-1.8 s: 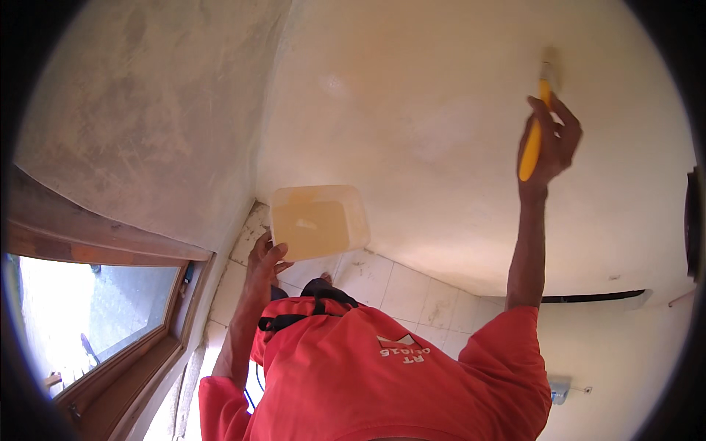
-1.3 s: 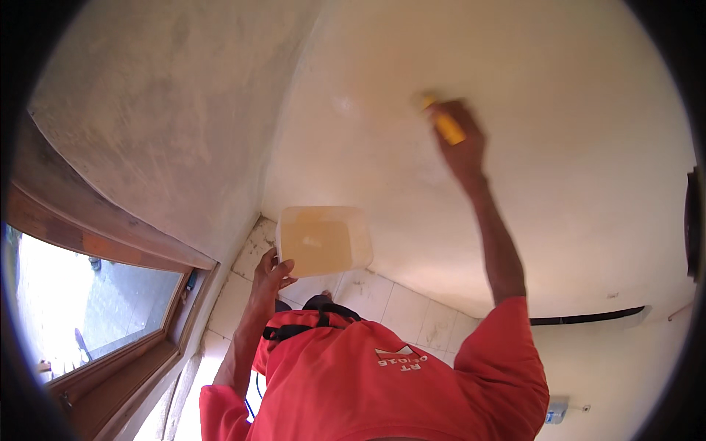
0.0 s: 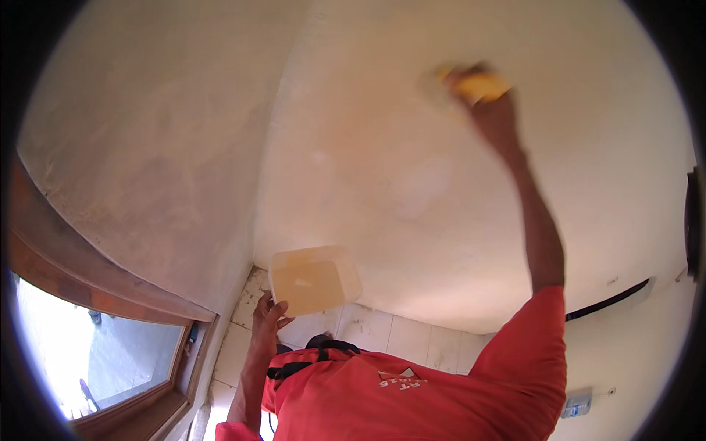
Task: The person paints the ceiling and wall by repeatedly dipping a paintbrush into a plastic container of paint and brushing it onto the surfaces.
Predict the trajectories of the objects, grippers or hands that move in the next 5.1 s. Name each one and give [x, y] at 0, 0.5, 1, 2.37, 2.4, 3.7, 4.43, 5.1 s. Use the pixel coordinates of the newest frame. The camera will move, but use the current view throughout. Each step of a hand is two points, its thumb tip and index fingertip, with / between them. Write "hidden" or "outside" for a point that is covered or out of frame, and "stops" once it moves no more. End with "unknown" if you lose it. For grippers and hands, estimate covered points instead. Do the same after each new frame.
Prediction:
yellow-handled paintbrush: [463, 84] [392, 205] [446, 174] [376, 188] [372, 179] [306, 166] [306, 99] [317, 61]
translucent rectangular plastic paint container: [314, 280] [315, 278] [318, 264] [311, 242] [311, 244] [295, 272] [293, 277] [292, 278]
left hand: [283, 303]/[280, 290] [285, 301]/[281, 288] [287, 291]/[280, 272] [281, 266]/[277, 258] [280, 267]/[276, 259] [272, 297]/[268, 290] [270, 301]/[265, 294] [270, 304]/[264, 295]
right hand: [453, 96]/[450, 86] [408, 202]/[393, 193] [437, 178]/[437, 166] [373, 193]/[375, 184] [369, 182]/[371, 173] [315, 166]/[303, 158] [303, 110]/[297, 99] [299, 74]/[302, 63]

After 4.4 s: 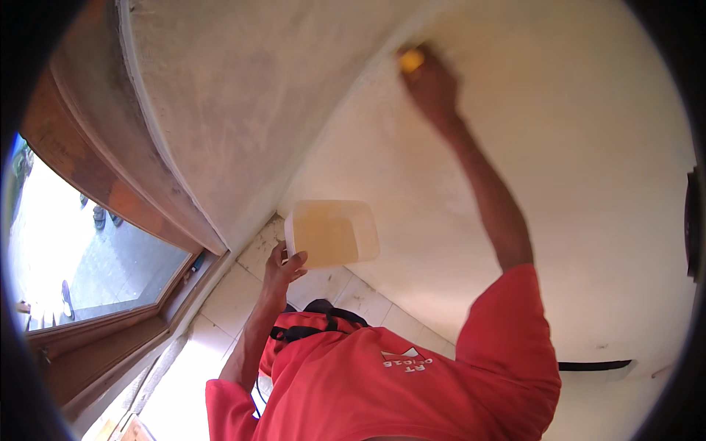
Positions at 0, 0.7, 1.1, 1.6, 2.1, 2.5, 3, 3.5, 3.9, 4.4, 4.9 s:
yellow-handled paintbrush: [411, 60] [437, 28] [410, 48] [338, 120] [380, 118] [391, 96] [371, 116] [396, 152] [574, 69] [473, 71] [388, 97]
translucent rectangular plastic paint container: [332, 234] [331, 234] [332, 238] [324, 243] [339, 241] [334, 245] [337, 246] [345, 248] stops
left hand: [302, 252]/[295, 243] [300, 255]/[293, 244] [301, 258]/[294, 248] [295, 266]/[288, 254] [307, 261]/[301, 249] [302, 267]/[297, 254] [305, 267]/[297, 254] [311, 264]/[305, 251] stops
right hand: [405, 69]/[402, 56] [415, 33]/[421, 24] [411, 55]/[400, 40] [342, 126]/[336, 115] [381, 125]/[375, 117] [392, 109]/[387, 100] [378, 124]/[369, 113] [399, 157]/[394, 150] [556, 80]/[555, 69] [468, 81]/[466, 67] [386, 103]/[381, 95]

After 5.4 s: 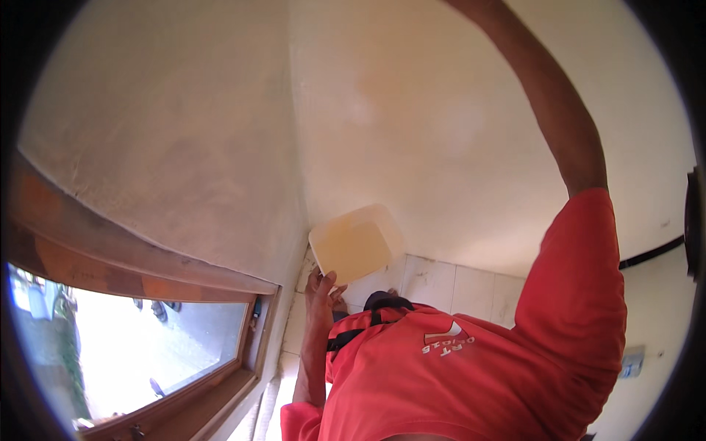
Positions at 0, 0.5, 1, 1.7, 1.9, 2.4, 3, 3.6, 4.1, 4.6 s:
yellow-handled paintbrush: [372, 98] [423, 95] [418, 177] [460, 183] [521, 137] [444, 200] [418, 191] [383, 163] [477, 91] [424, 227]
translucent rectangular plastic paint container: [355, 244] [344, 252] [349, 245] [354, 245] [354, 245] [355, 248] [354, 245] [346, 245] [348, 256] [374, 262]
left hand: [331, 276]/[328, 265] [316, 279]/[316, 269] [314, 271]/[320, 266] [320, 269]/[324, 265] [319, 269]/[324, 267] [316, 271]/[322, 265] [321, 271]/[323, 265] [321, 273]/[318, 265] [326, 282]/[320, 272] [360, 291]/[357, 282]
right hand: outside [430, 105]/[418, 96] [424, 181]/[418, 177] [465, 187]/[461, 181] [521, 145]/[521, 138] [447, 201]/[441, 197] [421, 193]/[415, 188] [387, 169]/[379, 164] [462, 98]/[463, 87] [424, 222]/[420, 219]

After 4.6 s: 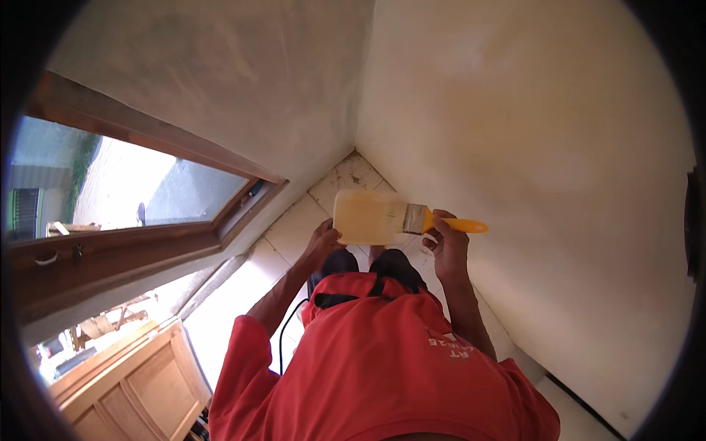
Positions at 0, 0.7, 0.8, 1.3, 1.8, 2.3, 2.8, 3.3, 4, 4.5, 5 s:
yellow-handled paintbrush: [436, 222] [417, 217] [414, 217] [348, 221] [316, 230] [310, 230] [301, 225] [304, 224] [321, 209] [324, 202] [338, 158]
translucent rectangular plastic paint container: [373, 217] [377, 230] [372, 229] [329, 212] [313, 209] [303, 210] [290, 210] [291, 209] [314, 188] [327, 189] [326, 188]
left hand: [339, 235]/[345, 224] [356, 258]/[356, 248] [352, 255]/[352, 245] [311, 240]/[315, 227] [292, 241]/[300, 227] [278, 247]/[285, 228] [270, 251]/[276, 237] [275, 248]/[278, 233] [293, 232]/[297, 217] [300, 230]/[306, 211] [299, 226]/[302, 208]
right hand: [439, 218]/[438, 211] [417, 214]/[416, 208] [413, 214]/[412, 209] [345, 224]/[341, 216] [327, 236]/[314, 230] [274, 98]/[302, 42] [282, 32]/[320, 9] [279, 41]/[312, 10] [353, 192]/[326, 193] [342, 207]/[322, 203] [333, 170]/[327, 155]

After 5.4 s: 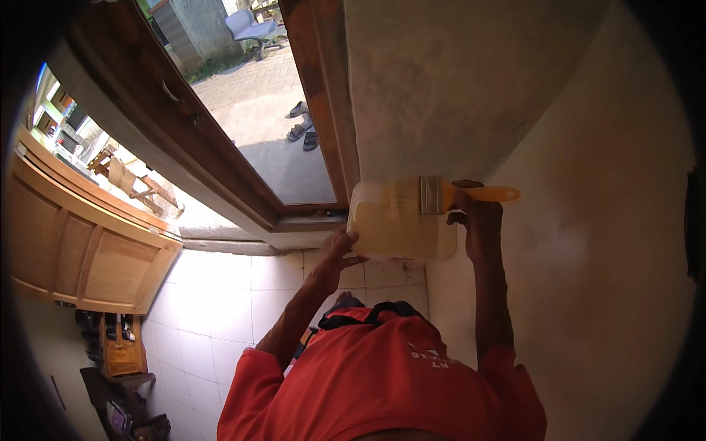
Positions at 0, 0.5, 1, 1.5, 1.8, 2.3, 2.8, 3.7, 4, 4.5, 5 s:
yellow-handled paintbrush: [455, 195] [421, 112] [405, 145] [385, 151] [387, 88] [381, 161] [391, 175] [464, 209] [474, 197] [488, 103] [470, 27]
translucent rectangular plastic paint container: [402, 220] [383, 207] [374, 226] [373, 231] [372, 236] [374, 248] [387, 239] [412, 225] [411, 213] [399, 211] [398, 224]
left hand: [351, 232]/[361, 228] [329, 220]/[343, 214] [327, 242]/[340, 235] [327, 247]/[340, 240] [327, 251]/[341, 247] [329, 260]/[340, 254] [345, 253]/[352, 249] [370, 241]/[372, 235] [365, 225]/[370, 224] [351, 231]/[362, 223] [353, 240]/[363, 236]
right hand: [456, 192]/[454, 184] [421, 116]/[421, 102] [409, 146]/[399, 132] [394, 156]/[372, 145] [399, 104]/[374, 78] [390, 160]/[377, 144] [397, 176]/[389, 159] [458, 208]/[457, 203] [480, 194]/[473, 188] [487, 113]/[488, 98] [476, 32]/[461, 9]

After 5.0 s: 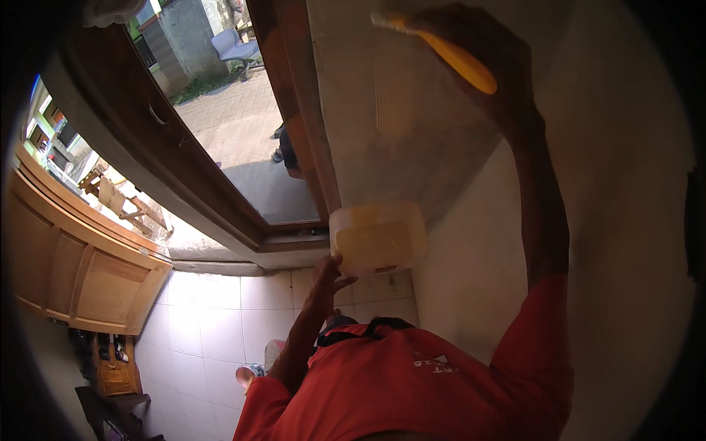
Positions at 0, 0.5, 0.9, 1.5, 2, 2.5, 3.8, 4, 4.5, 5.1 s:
yellow-handled paintbrush: [430, 42] [380, 173] outside outside [363, 153] [391, 190] [383, 108] [370, 201] [371, 141] [349, 124]
translucent rectangular plastic paint container: [378, 238] [371, 247] [374, 248] [375, 254] [369, 262] [364, 261] [349, 282] [342, 292] [334, 321] [337, 337]
left hand: [335, 256]/[346, 252] [330, 264]/[341, 259] [335, 265]/[344, 262] [333, 270]/[344, 264] [330, 279]/[338, 273] [326, 280]/[335, 272] [312, 311]/[322, 301] [308, 325]/[316, 313] [300, 353]/[308, 338] [305, 371]/[310, 356]
right hand: [437, 47]/[420, 26] [388, 177]/[371, 166] outside outside [369, 157]/[361, 150] [393, 202]/[384, 194] [385, 119]/[377, 108] [376, 209]/[364, 203] [378, 157]/[365, 149] [360, 135]/[346, 125]

